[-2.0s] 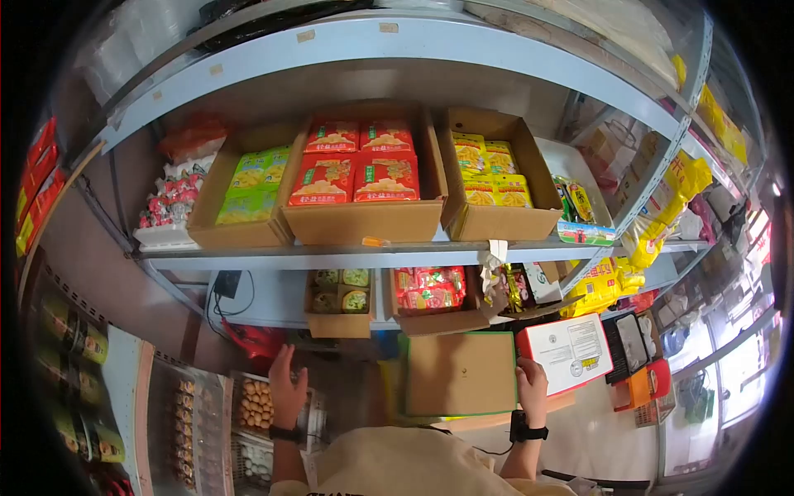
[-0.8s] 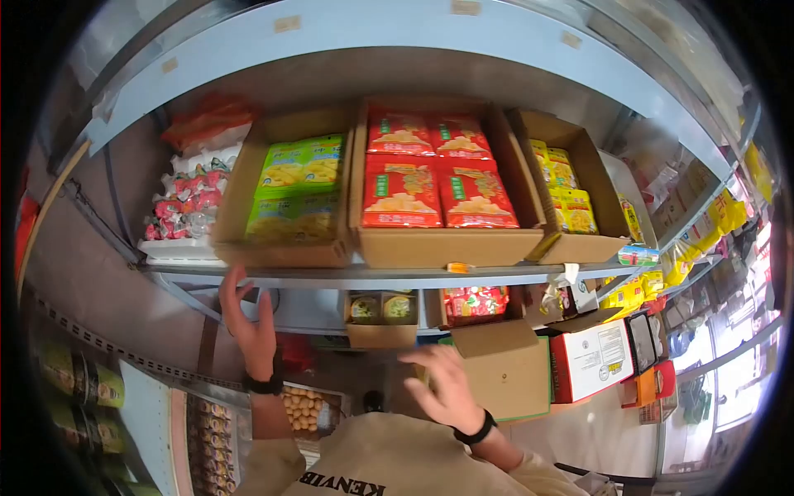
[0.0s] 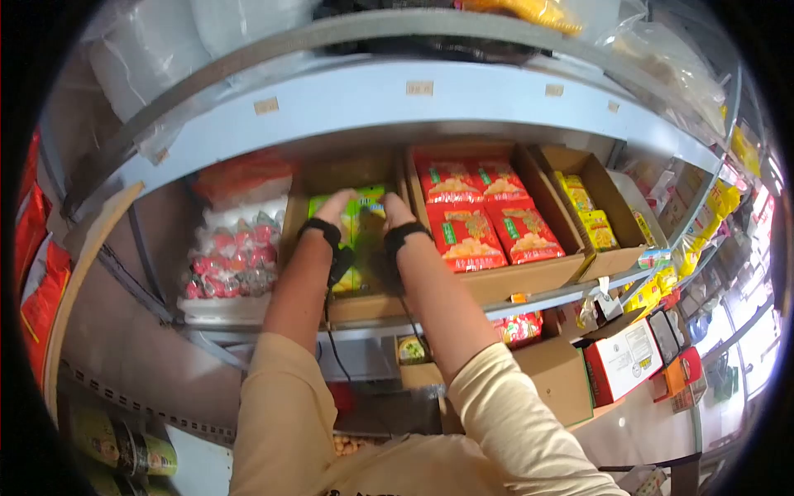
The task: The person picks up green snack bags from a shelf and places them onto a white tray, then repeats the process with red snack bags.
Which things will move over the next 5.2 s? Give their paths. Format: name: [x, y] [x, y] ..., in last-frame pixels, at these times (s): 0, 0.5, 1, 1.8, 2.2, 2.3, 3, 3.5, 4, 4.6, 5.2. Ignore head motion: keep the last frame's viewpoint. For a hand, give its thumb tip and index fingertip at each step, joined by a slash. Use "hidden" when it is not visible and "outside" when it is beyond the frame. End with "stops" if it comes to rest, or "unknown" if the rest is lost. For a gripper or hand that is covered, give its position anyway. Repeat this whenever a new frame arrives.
green snack bag: [368, 207] [360, 204] [399, 219] [597, 396] [613, 364] [615, 355] stops
green snack bag: [319, 206] [319, 206] [319, 206] [319, 206] [319, 206] [319, 206] [319, 206] [319, 206] [319, 206] [332, 217] [335, 211]
left hand: [359, 194]/[345, 205] [347, 206]/[350, 202] [378, 260]/[387, 238] [587, 400]/[587, 397] [605, 366]/[603, 366] [609, 356]/[605, 355] [611, 358]/[606, 358] [592, 378]/[595, 366] [316, 251]/[319, 235] [316, 208]/[324, 213] [322, 193]/[332, 197]
right hand: [377, 194]/[367, 197] [375, 188]/[367, 190] [480, 258]/[452, 225] [616, 414]/[613, 405] [631, 372]/[629, 365] [631, 363]/[629, 357] [630, 367]/[631, 363] [603, 374]/[600, 370] [390, 239]/[379, 236] [341, 203]/[350, 210] [342, 190]/[331, 197]

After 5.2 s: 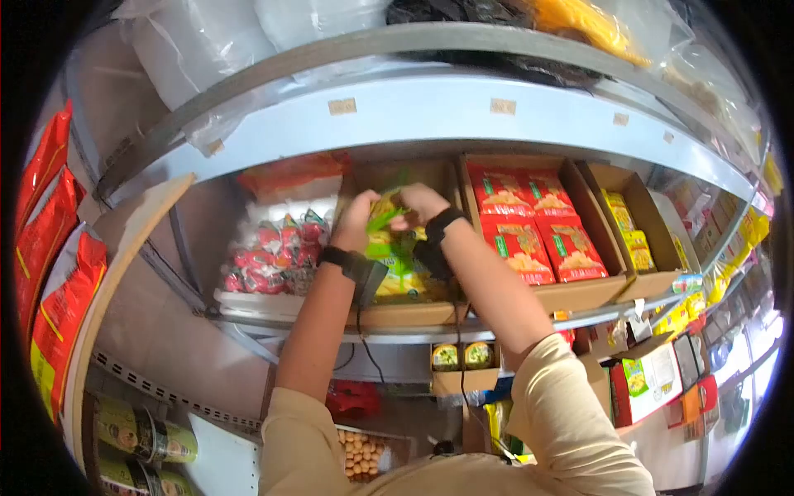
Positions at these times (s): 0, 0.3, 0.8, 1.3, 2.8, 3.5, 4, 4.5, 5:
green snack bag: [386, 215] [450, 196] [612, 367] [630, 415] [679, 377] [655, 363] stops
left hand: [378, 196]/[386, 201] [412, 191]/[427, 190] [611, 370]/[613, 371] [622, 409]/[622, 411] [685, 376]/[677, 373] [652, 390]/[643, 383] [645, 404]/[639, 391] [650, 435]/[644, 433] outside
right hand: [396, 195]/[385, 200] [481, 199]/[468, 201] [631, 396]/[617, 387] [640, 434]/[631, 432] [684, 382]/[681, 375] [659, 379]/[659, 363] [657, 383]/[656, 367] [668, 389]/[668, 370] [670, 405]/[667, 416]

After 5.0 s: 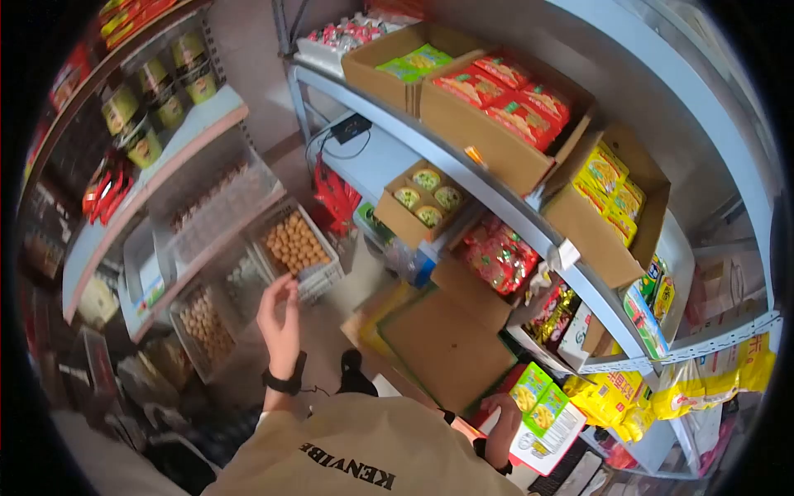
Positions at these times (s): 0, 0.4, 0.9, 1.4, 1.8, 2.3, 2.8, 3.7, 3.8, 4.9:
green snack bag: hidden [416, 76] [416, 76] [416, 76] [416, 76] [418, 71] [400, 26] [403, 303] [411, 319] [482, 418]
left hand: [293, 292]/[288, 278] [265, 229]/[268, 219] [291, 182]/[288, 162] [364, 40]/[383, 43] [412, 67]/[420, 69] [409, 69]/[415, 73] [381, 18]/[396, 15] [395, 268]/[409, 278] [401, 288]/[416, 294] [481, 403]/[482, 399]
right hand: [506, 400]/[492, 411] [452, 375]/[437, 381] [446, 319]/[439, 312] [373, 66]/[380, 65] [395, 56]/[400, 67] [394, 71]/[404, 83] [408, 43]/[427, 36] [389, 331]/[394, 334] [399, 347]/[402, 350] [482, 448]/[478, 449]

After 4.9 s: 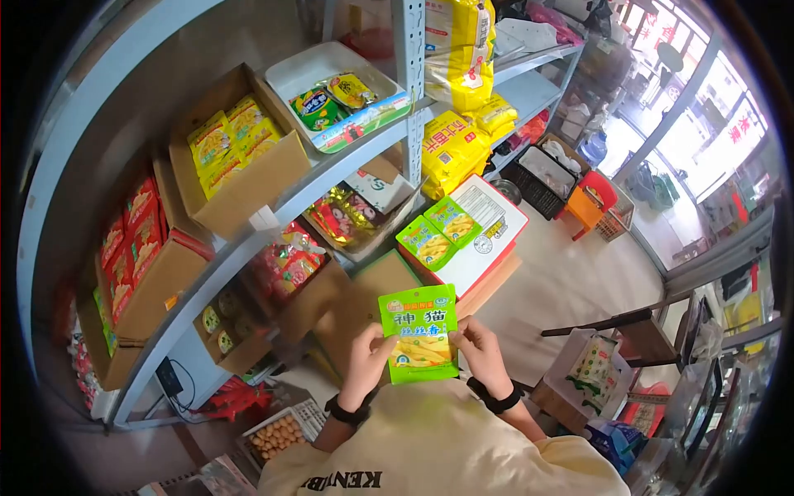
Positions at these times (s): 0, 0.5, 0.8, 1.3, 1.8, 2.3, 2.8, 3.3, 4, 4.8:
green snack bag: [419, 334] [455, 260] [491, 233] [476, 199] stops
left hand: [397, 339]/[394, 336] [438, 263]/[434, 258] [484, 230]/[485, 230] [483, 237]/[463, 224] [477, 247]/[464, 228] [461, 250]/[441, 237] [376, 366]/[357, 369] [278, 451]/[279, 451] [241, 493]/[228, 493] [96, 395]/[86, 385]
right hand: [453, 335]/[456, 338] [478, 256]/[477, 254] [502, 230]/[499, 226] [494, 216]/[484, 198] [491, 219]/[480, 200] [489, 220]/[479, 201] [472, 245]/[463, 227] [371, 362]/[360, 354] [325, 375]/[324, 383] [103, 393]/[96, 388]

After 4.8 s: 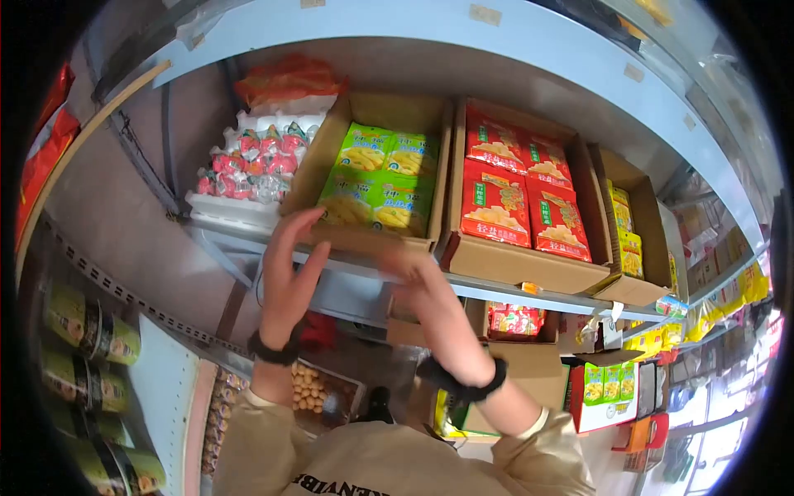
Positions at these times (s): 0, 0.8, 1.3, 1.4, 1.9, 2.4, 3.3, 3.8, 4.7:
green snack bag: [349, 198] [347, 191] [359, 175] [377, 163] [491, 352] [559, 425] [603, 450] [606, 441] [633, 402]
left hand: [321, 242]/[316, 211] [347, 209]/[344, 201] [338, 193]/[337, 172] [334, 184]/[331, 159] [470, 353]/[470, 311] [543, 417]/[549, 410] [587, 455]/[585, 449] [586, 446]/[584, 442] [618, 411]/[614, 403]
right hand: [405, 289]/[390, 264] [349, 220]/[351, 220] [361, 197]/[366, 206] [388, 184]/[394, 188] [502, 393]/[503, 377] [553, 447]/[555, 445] [599, 463]/[596, 465] [602, 455]/[599, 458] [631, 411]/[635, 402]

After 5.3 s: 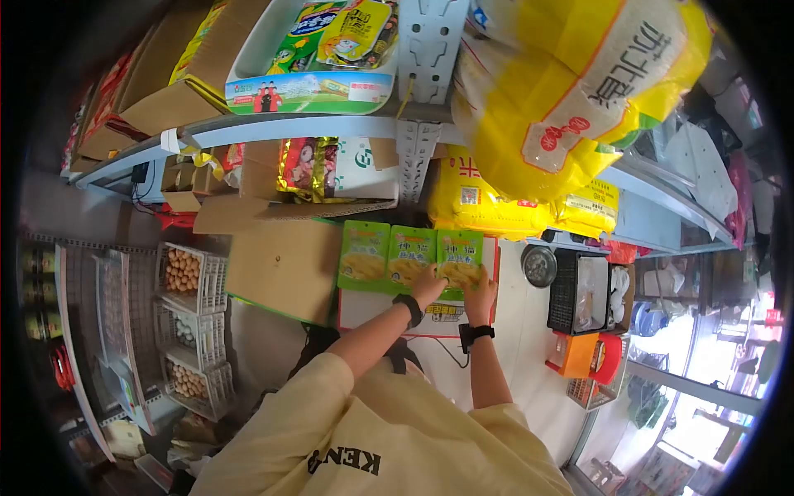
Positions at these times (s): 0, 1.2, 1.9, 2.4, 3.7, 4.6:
left hand: [444, 280]/[437, 266] [458, 286]/[447, 263] [334, 284]/[333, 259] [116, 301]/[104, 294] [57, 216]/[58, 202] [92, 87]/[102, 72]
right hand: [466, 284]/[483, 265] [472, 290]/[490, 278] [456, 306]/[482, 288] [280, 317]/[286, 293] [92, 243]/[92, 236] [93, 72]/[101, 72]

